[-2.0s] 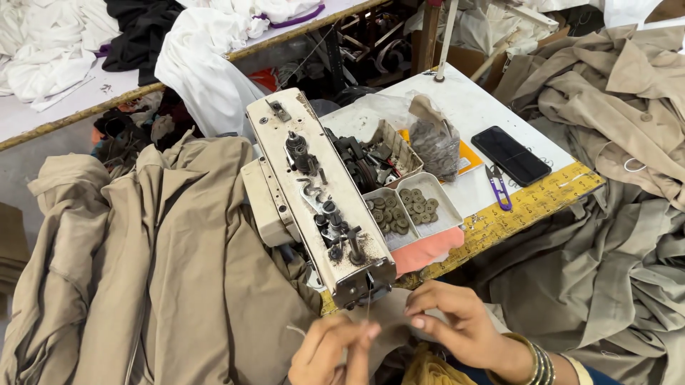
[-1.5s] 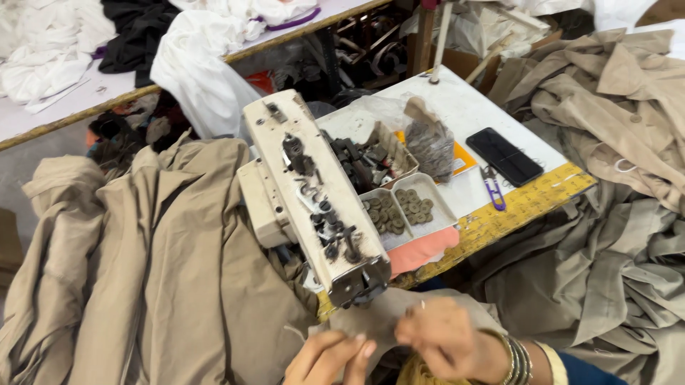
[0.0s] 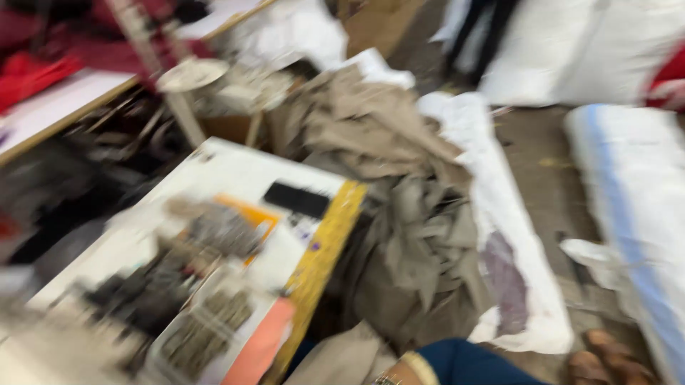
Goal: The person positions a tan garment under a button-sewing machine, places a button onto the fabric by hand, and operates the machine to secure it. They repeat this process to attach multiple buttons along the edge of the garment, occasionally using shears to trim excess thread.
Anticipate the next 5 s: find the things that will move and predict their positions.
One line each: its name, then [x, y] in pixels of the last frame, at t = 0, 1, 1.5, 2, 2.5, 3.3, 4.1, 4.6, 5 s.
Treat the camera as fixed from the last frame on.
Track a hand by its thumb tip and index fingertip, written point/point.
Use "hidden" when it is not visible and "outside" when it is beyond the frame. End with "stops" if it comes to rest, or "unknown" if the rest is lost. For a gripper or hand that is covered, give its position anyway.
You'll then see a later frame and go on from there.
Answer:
left hand: [344, 342]/[341, 340] outside outside outside outside outside outside outside outside

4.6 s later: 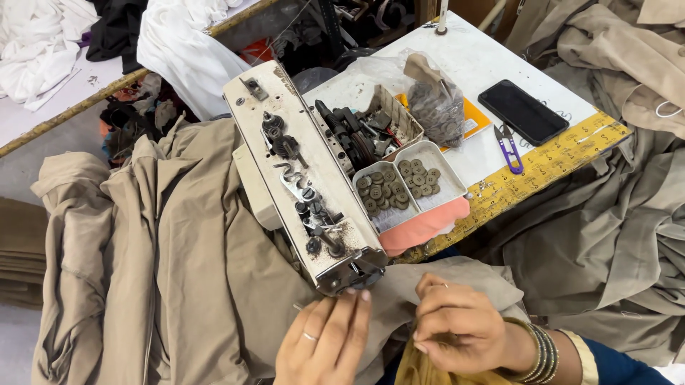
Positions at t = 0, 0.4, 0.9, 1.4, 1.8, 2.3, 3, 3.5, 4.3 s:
thin sewing thread: hidden hidden hidden hidden [350, 350] [367, 342] [398, 328] [393, 317] [395, 270]
left hand: [352, 314]/[362, 292] [350, 326]/[354, 309] [364, 359]/[363, 357] outside/[395, 384] [332, 362]/[317, 351] unknown
right hand: [416, 345]/[419, 336] [407, 324]/[404, 318] [399, 310]/[383, 307] [373, 339]/[356, 338] [391, 333]/[384, 339] [484, 337]/[478, 328] [404, 338]/[404, 327] [397, 315]/[396, 306] [418, 275]/[421, 282]

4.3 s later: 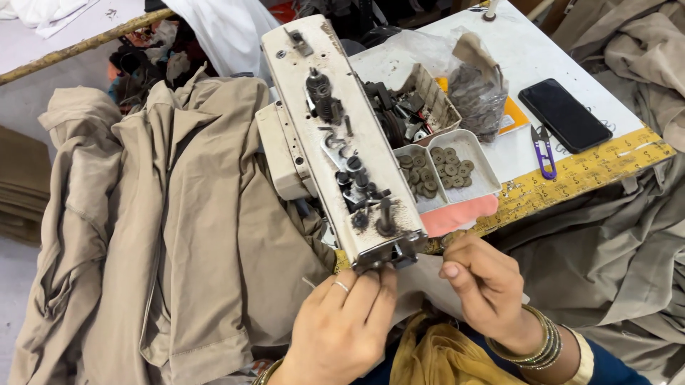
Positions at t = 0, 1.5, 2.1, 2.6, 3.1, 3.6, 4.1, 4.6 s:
purple thread snips: [544, 152] [544, 152] [544, 152] [544, 152] [544, 152] [544, 152] [544, 145] [548, 166]
thin sewing thread: [426, 255] hidden hidden hidden hidden [436, 305] hidden hidden
left hand: [383, 302]/[386, 267] [368, 302]/[383, 268] [374, 298]/[385, 267] [373, 297]/[386, 261] [384, 301]/[396, 271] [467, 369]/[459, 372] [492, 374]/[486, 368] [413, 333]/[414, 333]
right hand: [448, 262]/[448, 270] [444, 270]/[449, 272] [443, 271]/[448, 271] [396, 277]/[412, 262] [422, 309]/[433, 304] [471, 342]/[461, 340] [534, 158]/[534, 152] [543, 180]/[557, 155]

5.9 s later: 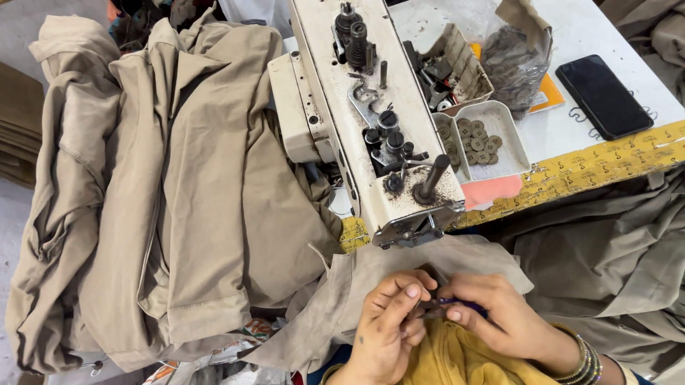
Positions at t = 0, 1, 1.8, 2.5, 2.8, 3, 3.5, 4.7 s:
purple thread snips: [452, 304] [553, 122] [547, 111] stops
thin sewing thread: [428, 296] hidden hidden hidden hidden [455, 304] [440, 294] hidden
left hand: [411, 288]/[419, 292] [409, 295]/[404, 303] [457, 326]/[453, 322] [476, 384]/[474, 384] [457, 338]/[452, 340] [442, 320]/[439, 315] [434, 312]/[427, 285] [406, 257]/[395, 244]
right hand: [450, 311]/[446, 302] [544, 138]/[566, 120] [452, 303]/[438, 296] outside/[602, 379] [534, 329]/[529, 305] [479, 320]/[468, 295] [453, 310]/[446, 289] [425, 252]/[419, 230]

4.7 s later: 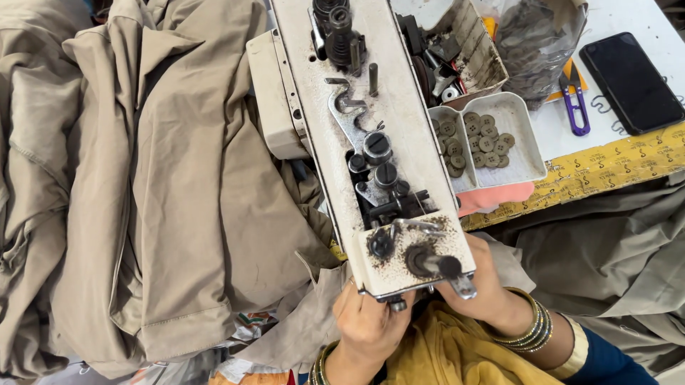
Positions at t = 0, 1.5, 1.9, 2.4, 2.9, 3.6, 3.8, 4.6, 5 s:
right hand: [428, 269]/[422, 246] [424, 265]/[418, 246] [424, 265]/[418, 245] [424, 264]/[416, 240] [421, 264]/[415, 238] [417, 269]/[413, 241] [418, 268]/[413, 241] [417, 273]/[409, 241] [413, 270]/[406, 242]

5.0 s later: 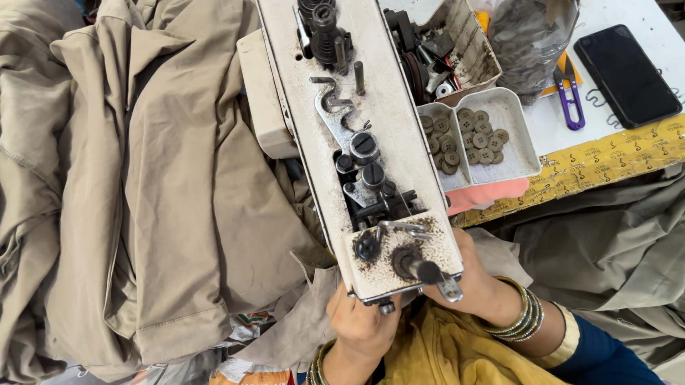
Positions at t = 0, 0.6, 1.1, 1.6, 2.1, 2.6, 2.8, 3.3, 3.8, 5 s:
thin sewing thread: hidden hidden hidden hidden hidden [349, 238] [347, 231] [346, 224] [347, 223] [424, 313]
left hand: [395, 280]/[384, 266] [390, 281]/[382, 265] [390, 279]/[380, 264] [389, 287]/[382, 276] [350, 270]/[334, 247] [341, 234]/[334, 241] [338, 228]/[332, 238] [336, 222]/[333, 233] [337, 221]/[334, 231] [409, 340]/[415, 335]
right hand: [409, 269]/[402, 241] [404, 271]/[402, 242] [411, 270]/[407, 238] [407, 265]/[403, 234] [512, 222]/[506, 226] [504, 216]/[496, 212] [500, 223]/[489, 211] [488, 217]/[469, 211] [467, 224]/[457, 221] [442, 321]/[425, 301]

